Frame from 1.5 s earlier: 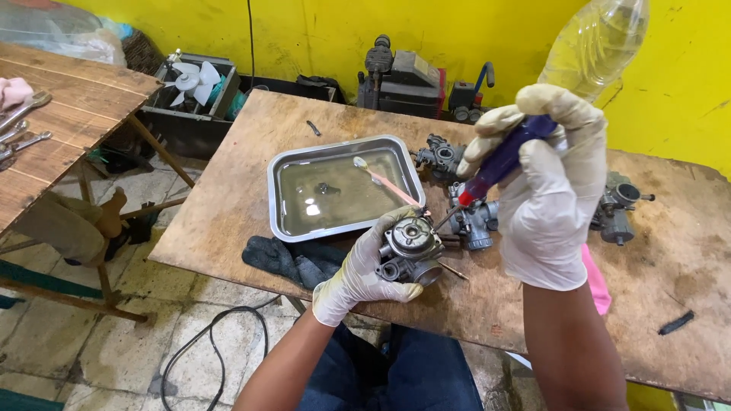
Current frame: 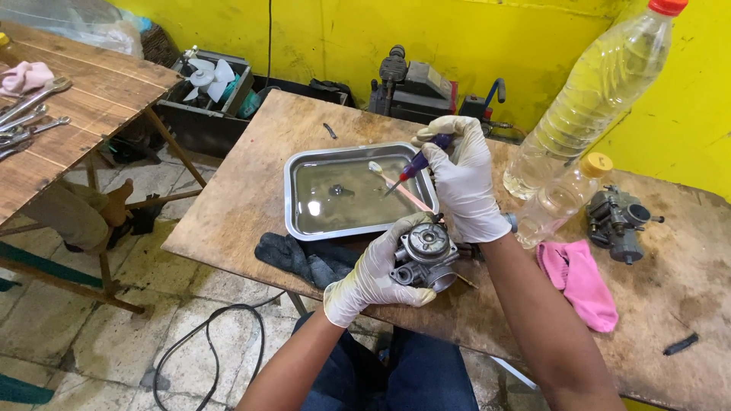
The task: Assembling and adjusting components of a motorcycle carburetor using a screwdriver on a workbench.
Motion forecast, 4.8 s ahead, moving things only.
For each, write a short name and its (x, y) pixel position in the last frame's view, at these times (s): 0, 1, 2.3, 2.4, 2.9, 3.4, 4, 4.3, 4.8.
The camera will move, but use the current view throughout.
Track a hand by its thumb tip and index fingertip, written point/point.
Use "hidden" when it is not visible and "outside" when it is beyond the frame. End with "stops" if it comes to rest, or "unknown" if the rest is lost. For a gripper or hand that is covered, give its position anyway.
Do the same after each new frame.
purple and red screwdriver: (417, 163) (446, 224) (395, 170) (401, 164) (453, 240) (472, 210) (474, 215) (459, 147) hidden
round silver carburetor cap: (428, 239) (421, 238) (372, 201) stops
black diaphragm slide piston: hidden hidden (425, 241) (424, 241) (419, 241) (425, 231) (426, 228) (408, 152) (372, 185)
right hand: (422, 140)/(435, 126) (414, 257)/(418, 221) (373, 186)/(379, 175) (379, 182)/(381, 169) (434, 264)/(423, 240) (443, 222)/(435, 216) (442, 220)/(431, 218) (426, 154)/(424, 144) (371, 170)/(364, 165)

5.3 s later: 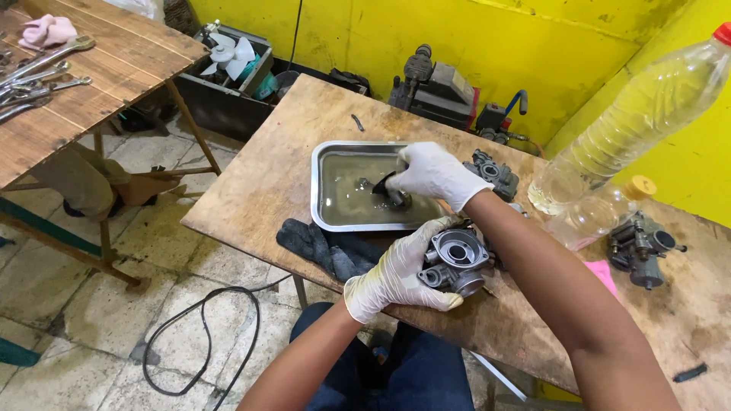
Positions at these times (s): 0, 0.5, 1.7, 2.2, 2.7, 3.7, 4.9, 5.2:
grey metal carburetor body: (456, 264) (457, 263) (455, 262) (452, 263) (460, 258) (463, 259) (464, 276) (466, 278)
purple and red screwdriver: hidden hidden (531, 292) (517, 291) (505, 291) (516, 290) (516, 290) (522, 294)
left hand: (461, 301)/(458, 217) (458, 303)/(456, 220) (462, 300)/(460, 216) (461, 309)/(458, 215) (465, 319)/(459, 207) (461, 307)/(455, 205) (468, 322)/(471, 233) (468, 324)/(473, 236)
right hand: (391, 186)/(401, 176) (394, 179)/(397, 170) (492, 288)/(482, 260) (458, 300)/(468, 266) (467, 287)/(484, 252) (478, 279)/(493, 243) (488, 285)/(486, 247) (493, 290)/(491, 249)

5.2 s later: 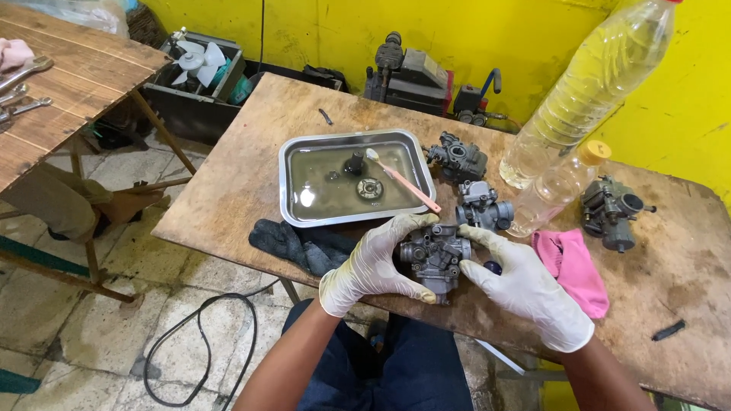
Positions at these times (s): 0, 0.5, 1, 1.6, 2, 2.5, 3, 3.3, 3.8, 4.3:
grey metal carburetor body: (435, 258) (444, 254) (448, 253) (449, 252) (449, 250) (447, 249) (450, 251) (452, 248) stops
purple and red screwdriver: (492, 268) (592, 262) (556, 249) (537, 251) (537, 255) (493, 233) (506, 250) (502, 238) (490, 210) (498, 212)
left hand: (436, 302)/(435, 216) (436, 282)/(438, 220) (437, 280)/(439, 215) (437, 281)/(439, 215) (438, 280)/(441, 217) (437, 276)/(439, 217) (444, 279)/(444, 218) (441, 274)/(444, 217) stops
right hand: (465, 267)/(460, 227) (615, 229)/(586, 228) (611, 224)/(586, 239) (569, 240)/(537, 241) (606, 240)/(533, 266) (545, 231)/(548, 269) (582, 232)/(545, 282) (560, 230)/(552, 274) (548, 222)/(547, 258) (552, 227)/(554, 261)

